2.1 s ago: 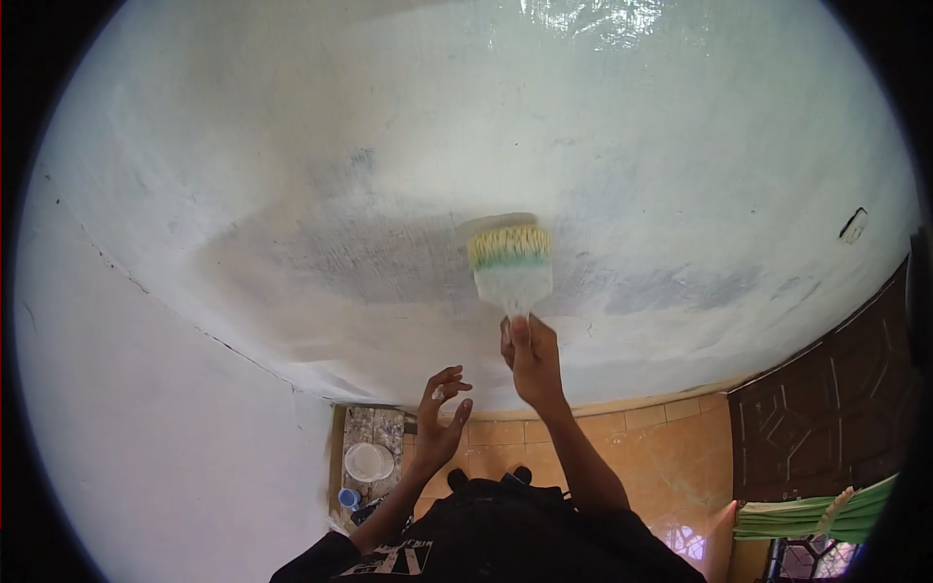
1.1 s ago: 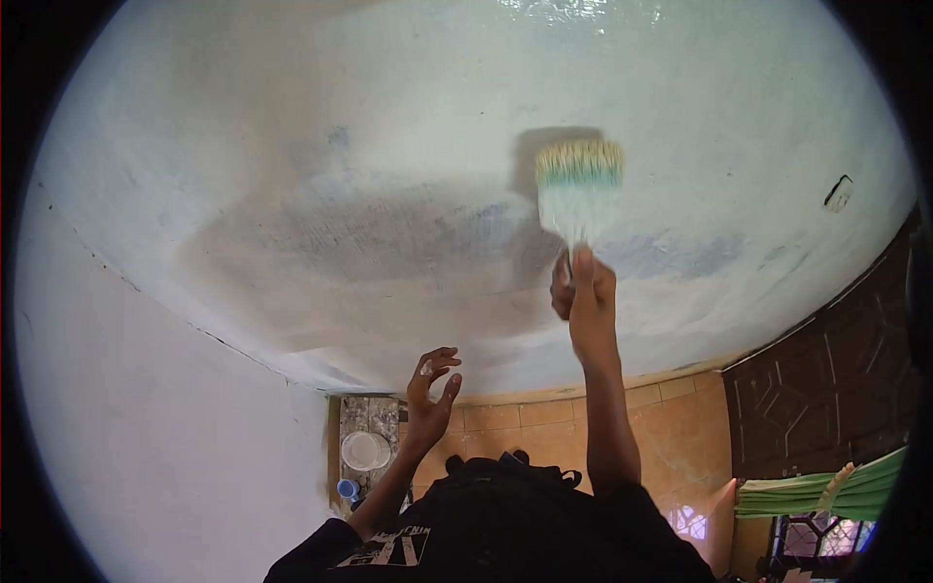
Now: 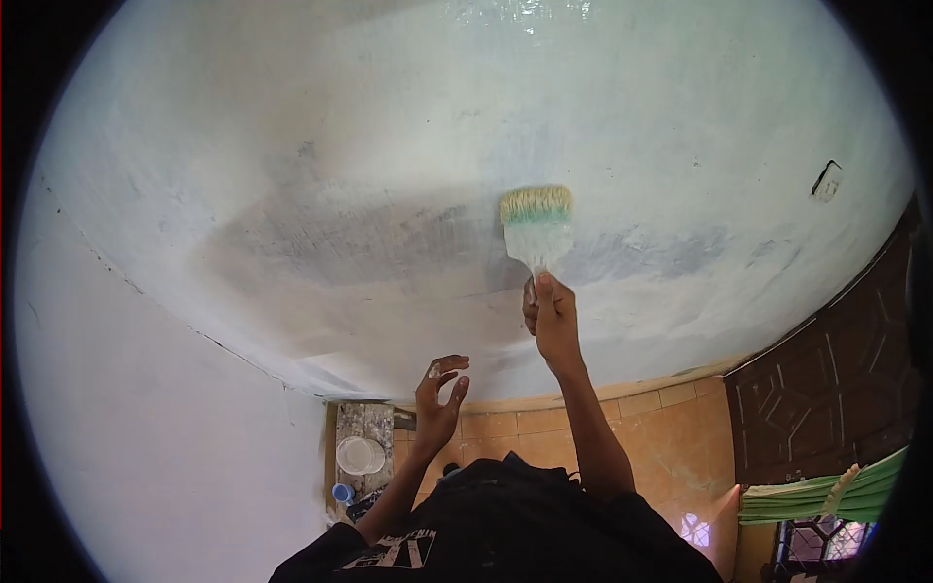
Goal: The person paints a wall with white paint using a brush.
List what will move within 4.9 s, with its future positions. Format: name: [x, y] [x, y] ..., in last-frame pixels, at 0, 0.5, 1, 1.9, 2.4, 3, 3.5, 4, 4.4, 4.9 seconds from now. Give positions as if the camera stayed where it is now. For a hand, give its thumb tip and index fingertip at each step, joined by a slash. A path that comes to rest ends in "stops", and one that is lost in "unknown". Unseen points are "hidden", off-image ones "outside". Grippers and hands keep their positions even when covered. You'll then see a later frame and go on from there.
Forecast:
wide paint brush with white handle: [538, 235] [524, 221] [523, 229] [476, 302] [455, 299] [455, 256] [450, 268] [461, 272] [457, 311] [449, 321]
left hand: [465, 377]/[465, 365] [471, 363]/[469, 351] [436, 346]/[435, 333] [401, 365]/[401, 352] [387, 373]/[387, 361] [385, 375]/[385, 362] [386, 366]/[385, 353] [385, 367]/[385, 355] [386, 372]/[386, 360] [389, 379]/[381, 355]
right hand: [543, 280]/[535, 316] [536, 272]/[526, 308] [529, 270]/[520, 306] [476, 329]/[470, 359] [455, 326]/[451, 355] [449, 299]/[446, 332] [448, 306]/[443, 338] [456, 311]/[451, 342] [459, 332]/[459, 360] [453, 344]/[451, 371]

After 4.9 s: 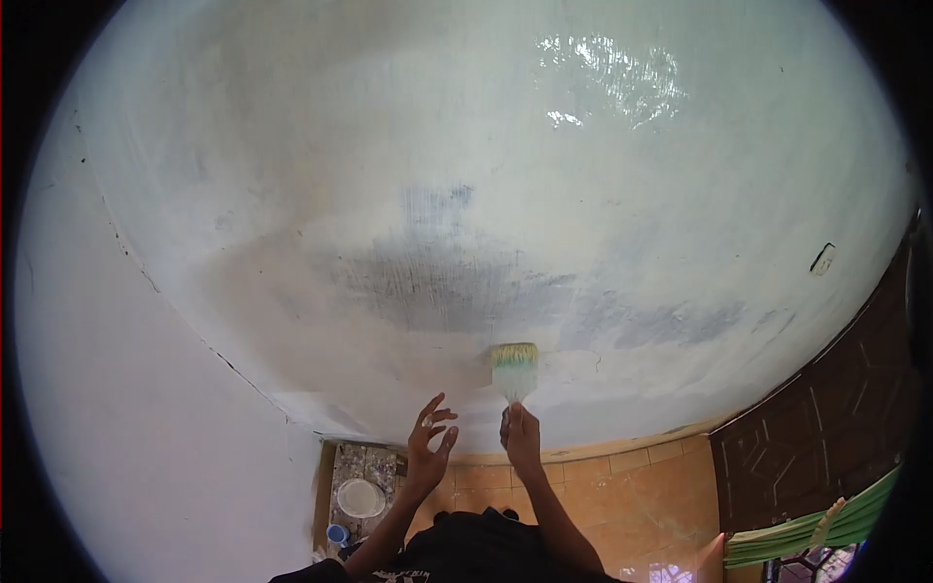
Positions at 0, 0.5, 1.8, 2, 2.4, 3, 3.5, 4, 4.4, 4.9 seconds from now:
wide paint brush with white handle: [515, 375] [517, 366] [543, 325] [545, 305] [549, 304] [541, 303] [546, 297] [549, 306] [533, 352] [530, 354]
left hand: [454, 427]/[448, 404] [462, 433]/[456, 410] [468, 413]/[465, 391] [472, 410]/[469, 389] [475, 410]/[470, 383] [477, 409]/[478, 397] [473, 421]/[475, 406] [474, 426]/[469, 397] [467, 430]/[464, 405] [466, 429]/[468, 415]
right hand: [518, 396]/[511, 422] [522, 389]/[513, 416] [544, 360]/[533, 387] [549, 334]/[538, 363] [552, 343]/[541, 376] [544, 342]/[533, 373] [547, 338]/[533, 369] [548, 348]/[536, 376] [534, 380]/[523, 406] [532, 380]/[520, 408]

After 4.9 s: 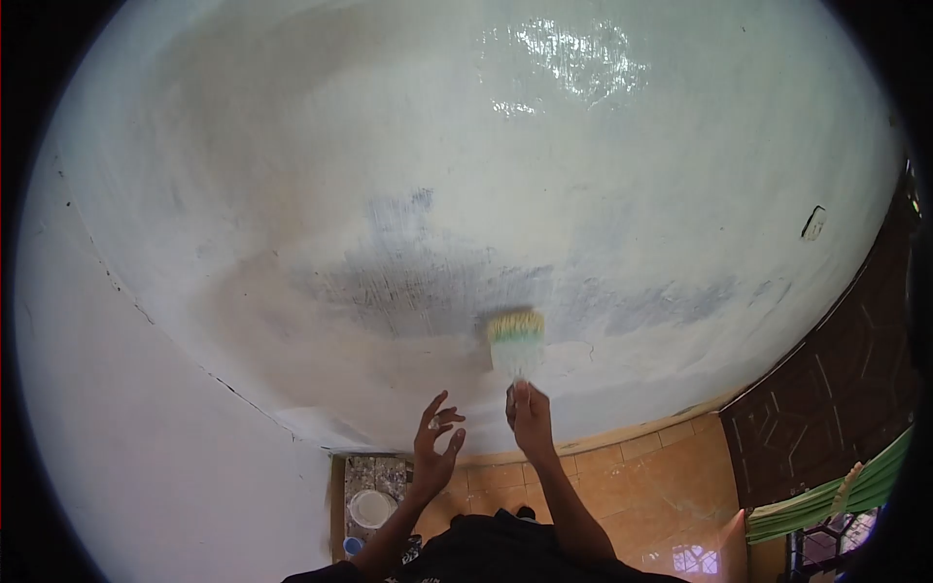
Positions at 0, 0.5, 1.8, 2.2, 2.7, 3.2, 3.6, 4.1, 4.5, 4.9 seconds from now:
wide paint brush with white handle: [518, 350] [515, 350] [511, 324] [539, 62] outside [513, 12] [526, 207] [524, 266] [525, 284] [520, 305]
right hand: [522, 376]/[514, 405] [520, 374]/[515, 403] [516, 349]/[510, 378] [566, 136]/[533, 187] [550, 50]/[519, 111] [541, 92]/[511, 149] [535, 269]/[522, 311] [525, 317]/[519, 354] [527, 324]/[520, 362] [523, 340]/[519, 374]

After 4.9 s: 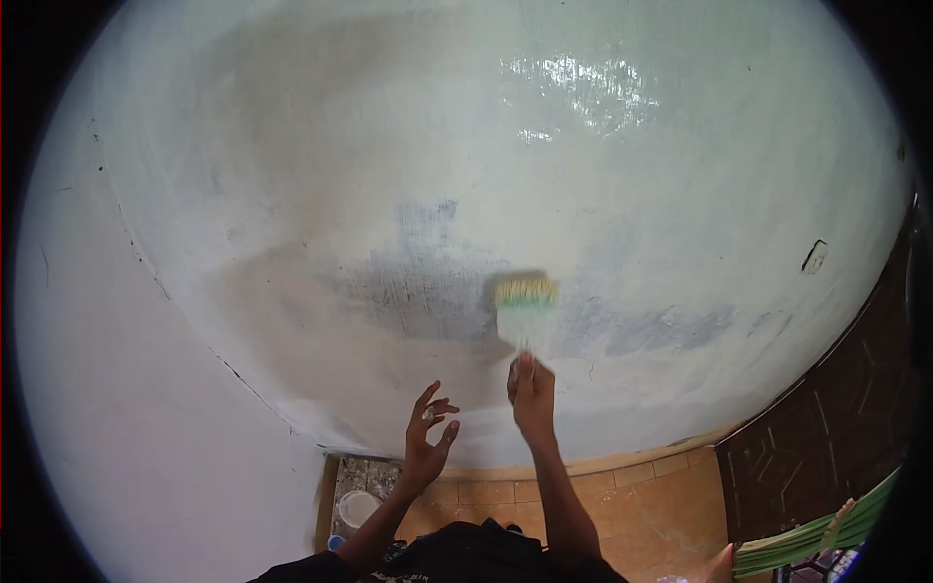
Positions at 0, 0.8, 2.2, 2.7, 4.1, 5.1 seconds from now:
wide paint brush with white handle: [526, 316] [508, 362] [506, 368] [499, 340] [521, 320] [520, 277]
right hand: [527, 348]/[520, 380] [512, 381]/[507, 409] [505, 394]/[501, 419] [503, 373]/[498, 400] [519, 359]/[510, 391] [522, 324]/[511, 355]

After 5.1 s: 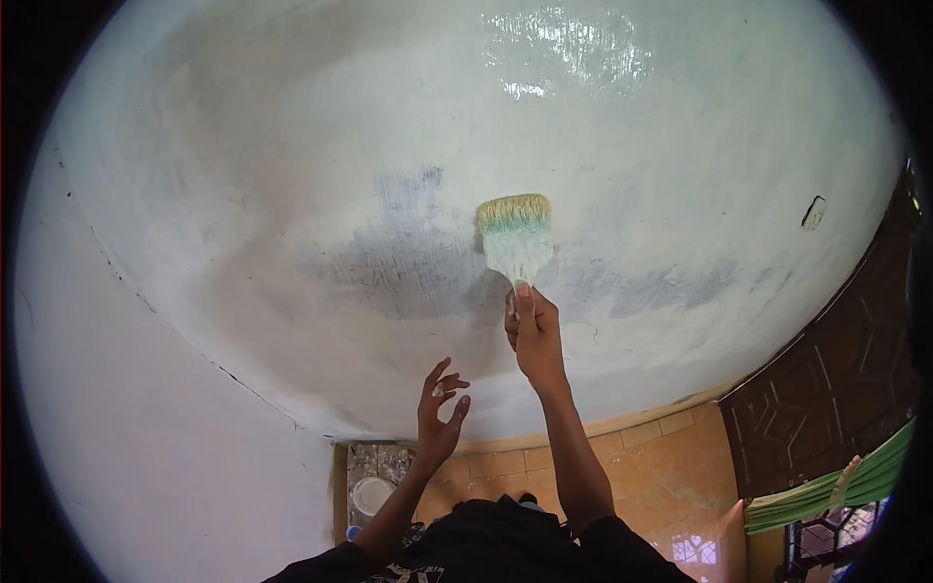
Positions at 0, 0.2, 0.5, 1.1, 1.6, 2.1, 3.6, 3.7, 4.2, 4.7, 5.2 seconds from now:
wide paint brush with white handle: [518, 243] [505, 319] [513, 247] [512, 308] [506, 321] [504, 322] [509, 345] [515, 310] [517, 309] [514, 330] [505, 373]
left hand: [467, 399]/[466, 385] [466, 404]/[465, 390] [469, 400]/[468, 385] [466, 402]/[464, 387] [467, 403]/[465, 388] [468, 402]/[466, 388] [466, 401]/[464, 388] [465, 402]/[463, 389] [465, 410]/[465, 397] [459, 415]/[458, 402] [442, 466]/[439, 456]
right hand: [525, 293]/[515, 327] [514, 343]/[507, 372] [520, 291]/[510, 326] [515, 334]/[509, 362] [513, 346]/[506, 374] [511, 346]/[504, 373] [514, 365]/[510, 394] [519, 344]/[513, 375] [521, 345]/[514, 373] [516, 361]/[510, 387] [510, 401]/[502, 423]

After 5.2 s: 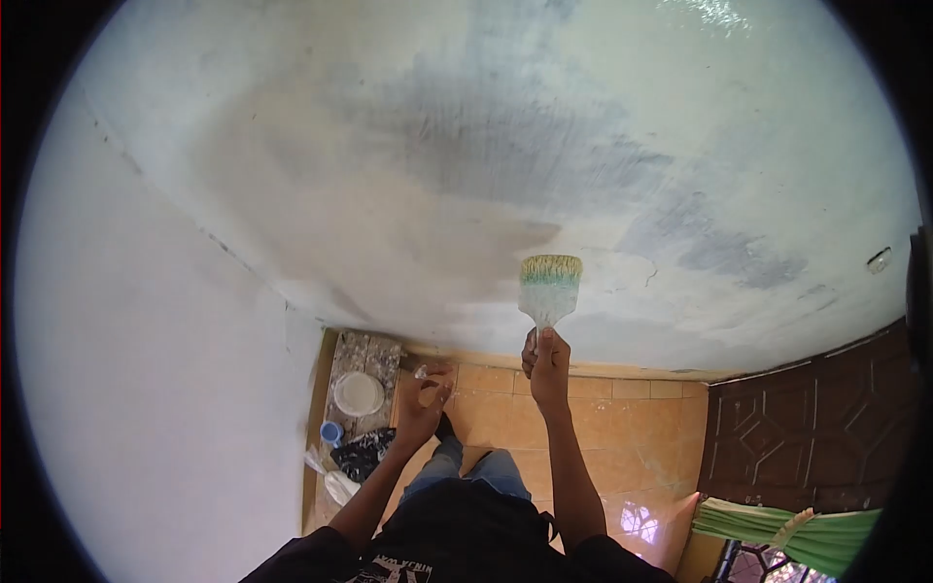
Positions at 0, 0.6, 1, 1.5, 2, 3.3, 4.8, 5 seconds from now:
wide paint brush with white handle: [550, 293] [407, 383] [355, 391] stops
left hand: [447, 386]/[446, 374] [381, 455]/[380, 449] [347, 427]/[344, 422] [338, 409]/[329, 401] [333, 403]/[326, 395] [338, 404]/[332, 399] stops
right hand: [548, 327]/[531, 351] [424, 412]/[428, 407] [370, 397]/[378, 387] [361, 391]/[361, 378] stops

